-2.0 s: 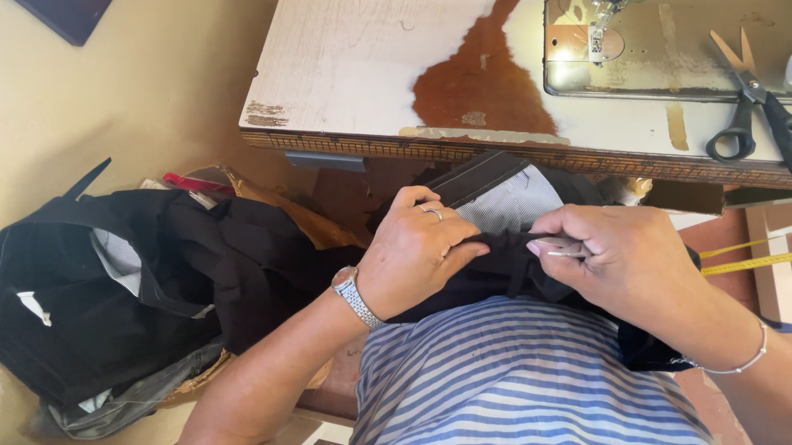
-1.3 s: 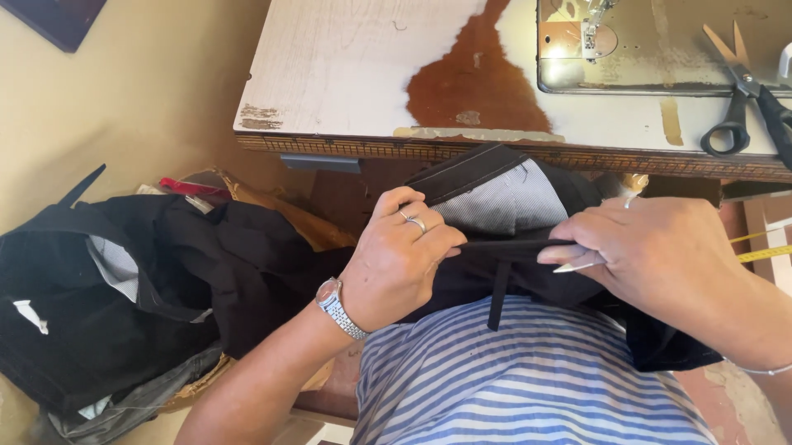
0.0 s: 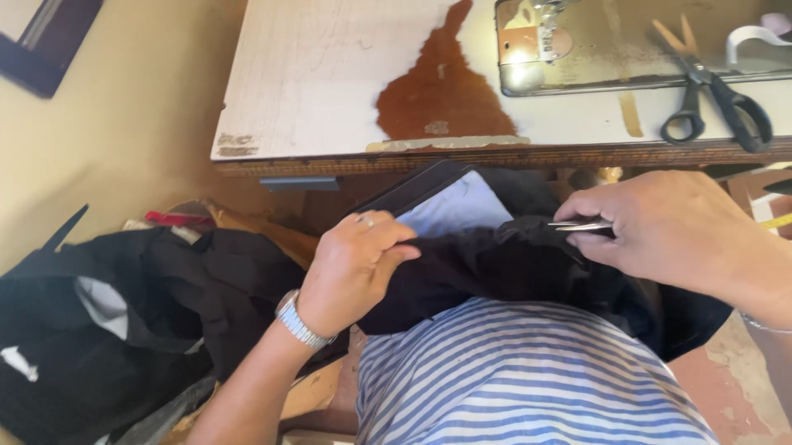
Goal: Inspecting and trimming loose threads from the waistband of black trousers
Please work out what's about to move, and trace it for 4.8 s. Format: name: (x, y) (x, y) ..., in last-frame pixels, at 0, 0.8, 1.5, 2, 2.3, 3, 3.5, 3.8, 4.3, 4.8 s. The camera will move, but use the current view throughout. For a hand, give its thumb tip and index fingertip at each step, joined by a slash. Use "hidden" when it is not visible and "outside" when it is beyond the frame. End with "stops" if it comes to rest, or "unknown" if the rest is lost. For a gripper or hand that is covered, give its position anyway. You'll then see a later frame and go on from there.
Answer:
black trousers with striped pocket lining: (507, 253) (537, 267) (513, 274) (515, 267) (520, 263) (526, 262) (515, 253) (516, 248) (504, 254) (511, 251)
small metal scissors: (587, 225) (665, 387) (643, 407) (676, 389) (599, 381) (627, 382) (636, 313) (544, 342) (573, 284) (573, 287)
left hand: (416, 247)/(411, 241) (403, 280)/(398, 294) (380, 297)/(374, 315) (468, 320)/(473, 301) (534, 324)/(527, 321) (485, 320)/(495, 321) (434, 285)/(443, 288) (489, 280)/(483, 297) (487, 282)/(456, 282) (500, 278)/(479, 274)
right hand: (581, 239)/(567, 224) (665, 342)/(666, 346) (638, 370)/(637, 376) (682, 351)/(672, 358) (614, 357)/(575, 314) (620, 329)/(611, 328) (633, 307)/(636, 284) (526, 306)/(518, 285) (537, 281)/(537, 240) (528, 279)/(527, 267)

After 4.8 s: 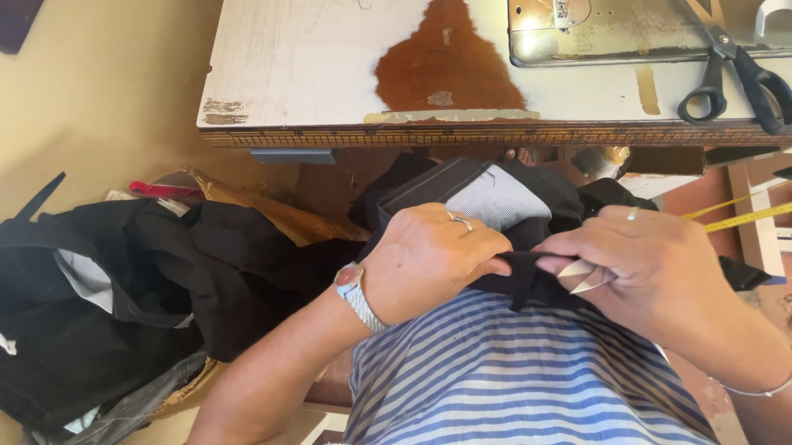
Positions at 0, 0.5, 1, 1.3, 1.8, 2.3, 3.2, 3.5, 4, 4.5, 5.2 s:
black trousers with striped pocket lining: (526, 235) (524, 237) (523, 238) (515, 237) (522, 236) (532, 242) (511, 246) (498, 246) (480, 234) (480, 231) (476, 227)
small metal scissors: (592, 274) (590, 272) (560, 283) (592, 272) (647, 331) (673, 353) (654, 353) (650, 365) (718, 206) hidden hidden
left hand: (513, 263)/(491, 259) (509, 257)/(475, 257) (510, 253)/(481, 267) (424, 240)/(436, 265) (402, 214)/(399, 224) (335, 238)/(333, 258) (314, 244)/(319, 268) (288, 237)/(296, 261) (276, 227)/(284, 246) stops
right hand: (543, 265)/(543, 253) (599, 233)/(554, 244) (551, 247)/(534, 254) (586, 253)/(571, 253) (575, 324)/(601, 261) (627, 349)/(609, 313) (602, 353)/(609, 334) (630, 355)/(636, 354) (734, 225)/(737, 193) (624, 112)/(601, 123) (557, 302)/(533, 297)

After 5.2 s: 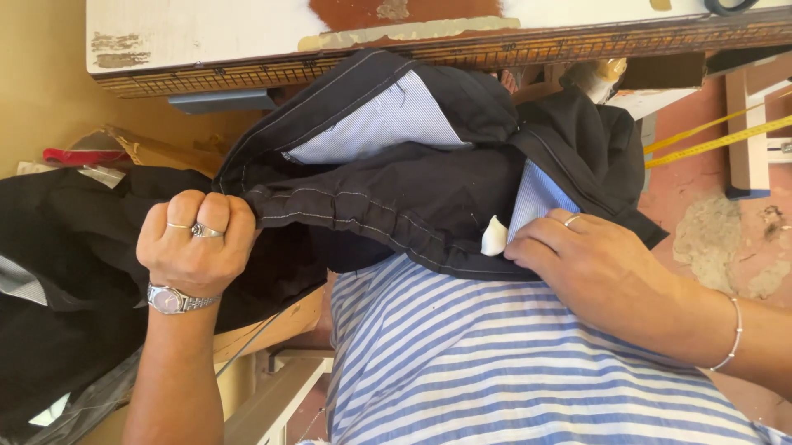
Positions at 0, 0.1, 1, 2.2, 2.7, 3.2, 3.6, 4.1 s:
black trousers with striped pocket lining: (445, 179) (445, 180) (476, 187) (491, 209) (509, 205) (512, 212) (508, 206) (493, 206)
left hand: (206, 202)/(227, 220) (209, 204)/(229, 220) (204, 209)/(227, 226) (397, 290)/(369, 264) (478, 207)/(452, 191) (486, 225)/(466, 211) (493, 223)/(482, 222) (459, 218)/(432, 221)
right hand: (540, 256)/(514, 253) (520, 270)/(511, 256) (648, 250)/(658, 269) (568, 219)/(548, 194) (551, 187)/(537, 173) (546, 206)/(535, 189) (516, 229)/(482, 166) (522, 199)/(506, 190)

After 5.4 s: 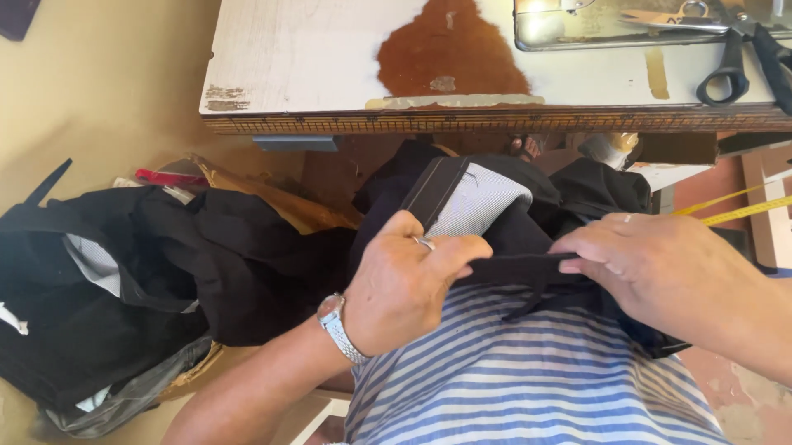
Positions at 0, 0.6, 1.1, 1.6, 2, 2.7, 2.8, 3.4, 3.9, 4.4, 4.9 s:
black trousers with striped pocket lining: (520, 241) (506, 233) (517, 241) (529, 242) (529, 241) (529, 262) (540, 262) (553, 255) (557, 247) (528, 255) (544, 255)
left hand: (466, 256)/(485, 253) (492, 261)/(481, 232) (484, 259)/(479, 240) (508, 240)/(501, 235) (519, 244)/(487, 242) (440, 315)/(433, 313) (431, 327)/(427, 315) (420, 301)/(402, 286) (361, 272)/(345, 269) (330, 296)/(323, 281) (300, 253)/(290, 259)
right hand: (570, 268)/(560, 256) (519, 271)/(513, 250) (568, 231)/(562, 222) (562, 234)/(558, 221) (543, 239)/(544, 221) (596, 371)/(565, 345) (595, 390)/(561, 362) (596, 335)/(570, 311) (688, 323)/(655, 312) (695, 300)/(672, 292) (773, 312)/(773, 352)

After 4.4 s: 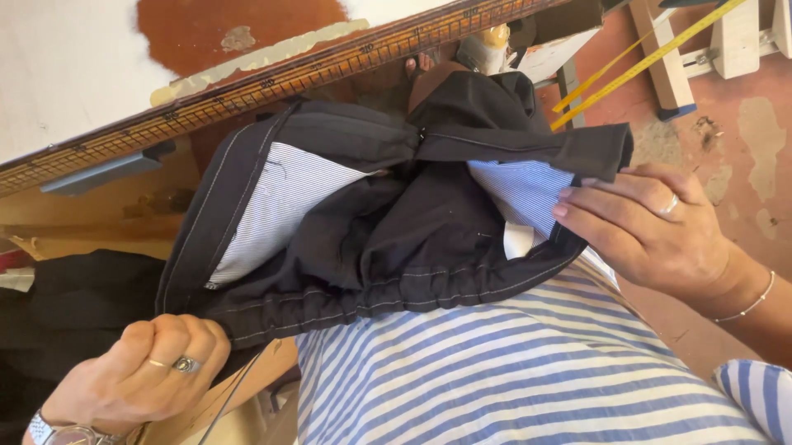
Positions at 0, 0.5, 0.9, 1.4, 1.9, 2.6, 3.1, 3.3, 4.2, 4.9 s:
black trousers with striped pocket lining: (402, 216) (420, 209) (399, 221) (362, 225) (402, 274) (419, 185) (437, 182) (438, 187) (403, 186) (409, 209)
left hand: (194, 347)/(185, 328) (141, 308)/(138, 316) (155, 335)/(141, 332) (229, 369)/(232, 338) (366, 342)/(296, 337) (356, 244)/(267, 197) (418, 190)/(381, 205) (425, 195)/(384, 213) (369, 229)/(359, 246) (386, 251)/(365, 267)
right hand: (585, 206)/(561, 204) (663, 191)/(670, 232) (614, 221)/(627, 249) (432, 376)/(411, 299) (449, 256)/(433, 230) (531, 112)/(527, 103) (501, 154)/(472, 132) (486, 174)/(463, 155) (486, 220)/(477, 169) (490, 226)/(489, 207)

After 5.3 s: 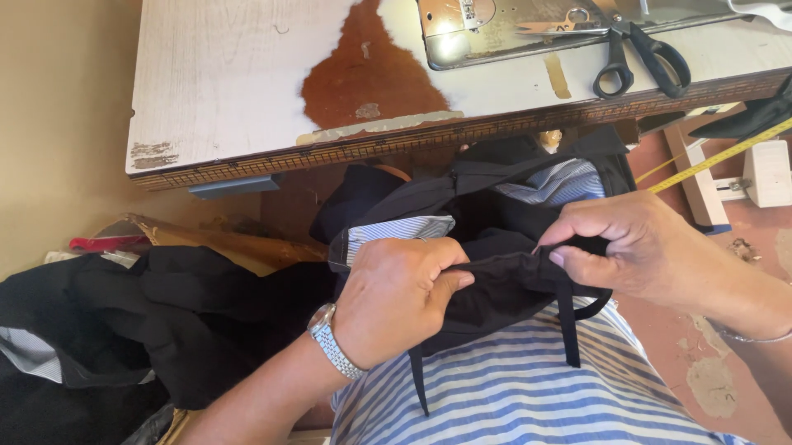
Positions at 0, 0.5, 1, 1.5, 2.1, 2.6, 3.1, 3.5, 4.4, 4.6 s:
black trousers with striped pocket lining: (489, 241) (494, 238) (478, 240) (479, 240) (483, 237) (480, 237) (473, 247) (467, 247) (467, 234) (465, 243)
left hand: (469, 276)/(457, 280) (489, 279)/(471, 281) (469, 273)/(453, 261) (471, 268)/(461, 259) (457, 268)/(454, 265) (465, 276)/(454, 277) (478, 294)/(443, 245) (439, 280)/(428, 271) (481, 273)/(443, 280) (460, 274)/(417, 287)
right hand: (554, 253)/(546, 259) (515, 281)/(516, 268) (523, 259)/(527, 244) (525, 263)/(529, 250) (521, 296)/(515, 250) (506, 290)/(502, 273) (497, 268)/(492, 266) (527, 244)/(520, 235) (502, 262)/(492, 257) (498, 287)/(492, 249)

